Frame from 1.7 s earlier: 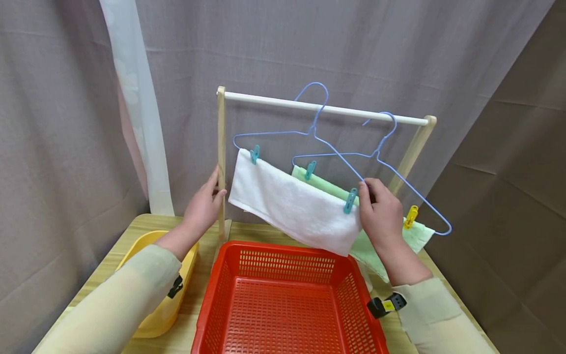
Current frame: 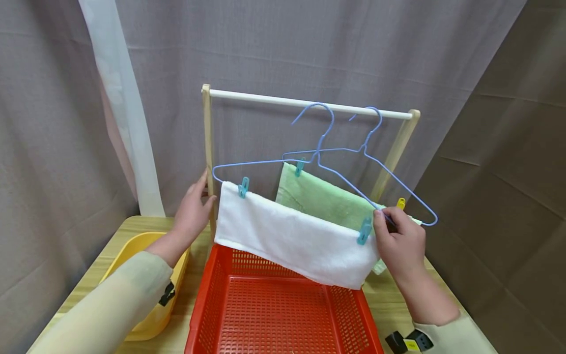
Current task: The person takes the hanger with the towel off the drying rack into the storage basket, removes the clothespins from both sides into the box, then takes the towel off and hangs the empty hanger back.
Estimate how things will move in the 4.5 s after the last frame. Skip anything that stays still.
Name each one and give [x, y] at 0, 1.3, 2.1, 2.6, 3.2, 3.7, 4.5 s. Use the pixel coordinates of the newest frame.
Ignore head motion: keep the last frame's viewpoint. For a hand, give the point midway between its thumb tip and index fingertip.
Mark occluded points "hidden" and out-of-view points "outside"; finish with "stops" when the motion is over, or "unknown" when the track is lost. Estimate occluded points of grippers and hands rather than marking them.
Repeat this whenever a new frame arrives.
blue wire hanger: [317, 162] [318, 183] [309, 193] [305, 198] [300, 202] stops
white towel: [294, 240] [297, 260] [297, 269] [295, 274] [293, 277] stops
teal clothespin: [243, 187] [241, 209] [236, 226] [231, 232] [228, 236] [225, 237] [222, 239]
teal clothespin: [364, 231] [370, 248] [366, 252] [363, 255] [360, 257] [357, 257] [355, 255]
left hand: [222, 182] [211, 189] [210, 217] [230, 233] [238, 236] [238, 237] [234, 240]
right hand: [386, 215] [389, 232] [386, 237] [384, 241] [379, 243] [376, 242] [375, 241]

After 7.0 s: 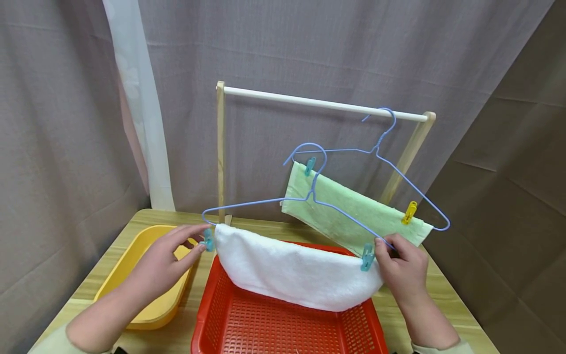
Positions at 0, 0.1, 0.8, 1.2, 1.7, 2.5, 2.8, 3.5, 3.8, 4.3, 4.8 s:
teal clothespin: [209, 240] [206, 241] [191, 237] [186, 232] [183, 235] hidden hidden hidden hidden hidden [174, 246]
left hand: [220, 236] [219, 237] [209, 239] [203, 235] [199, 240] [194, 240] [191, 241] [191, 244] stops

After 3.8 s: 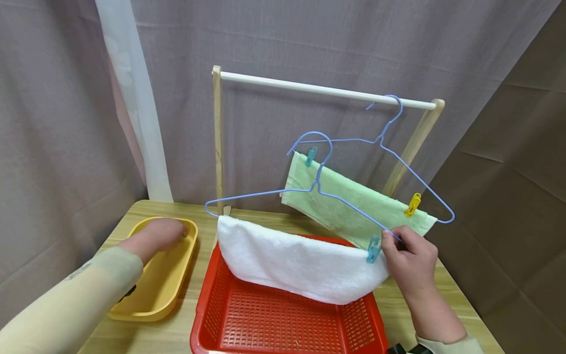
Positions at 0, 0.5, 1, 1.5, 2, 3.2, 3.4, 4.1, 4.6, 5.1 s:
blue wire hanger: [317, 189] [318, 188] [318, 189] [317, 189] [317, 188] [317, 188] [317, 187] [313, 186] [307, 186] [304, 187]
white towel: [300, 263] [300, 262] [301, 262] [300, 262] [300, 261] [300, 262] [301, 261] [303, 266] [306, 280] [304, 284]
teal clothespin: [373, 249] [373, 249] [375, 250] [373, 250] [373, 249] [374, 249] [374, 249] [370, 247] [364, 244] [361, 243]
left hand: [190, 239] [189, 239] [188, 239] [196, 235] [201, 235] [243, 247] [259, 245] [315, 239] [346, 244] [367, 238]
right hand: [394, 236] [395, 236] [396, 237] [394, 236] [394, 236] [395, 236] [395, 236] [391, 234] [385, 231] [381, 231]

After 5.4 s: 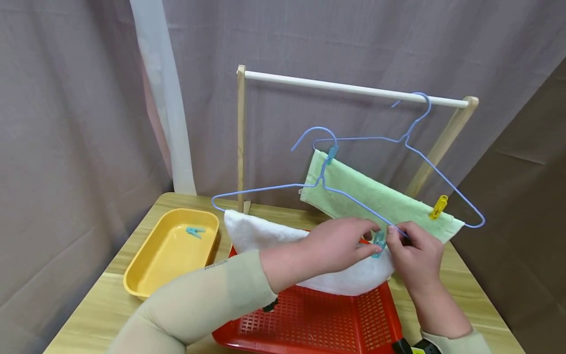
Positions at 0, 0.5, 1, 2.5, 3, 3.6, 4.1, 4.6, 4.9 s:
white towel: [320, 281] [322, 281] [320, 281] [290, 242] [324, 274] [326, 273] [323, 267] [316, 259] [311, 255]
teal clothespin: [379, 242] [379, 240] [376, 239] [375, 244] [357, 237] [348, 233] [328, 231] [309, 228] [294, 227]
left hand: [389, 239] [392, 241] [390, 238] [386, 238] [370, 238] [363, 234] [347, 233] [328, 231] [313, 229]

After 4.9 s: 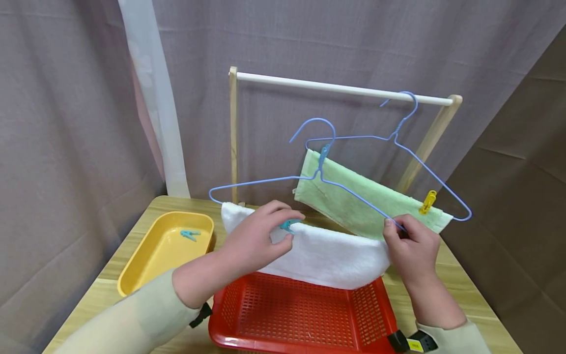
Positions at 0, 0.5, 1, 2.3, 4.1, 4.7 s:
teal clothespin: [288, 225] [261, 225] [227, 234] [189, 241] hidden [184, 249]
left hand: [307, 227] [280, 228] [245, 237] [201, 244] unknown

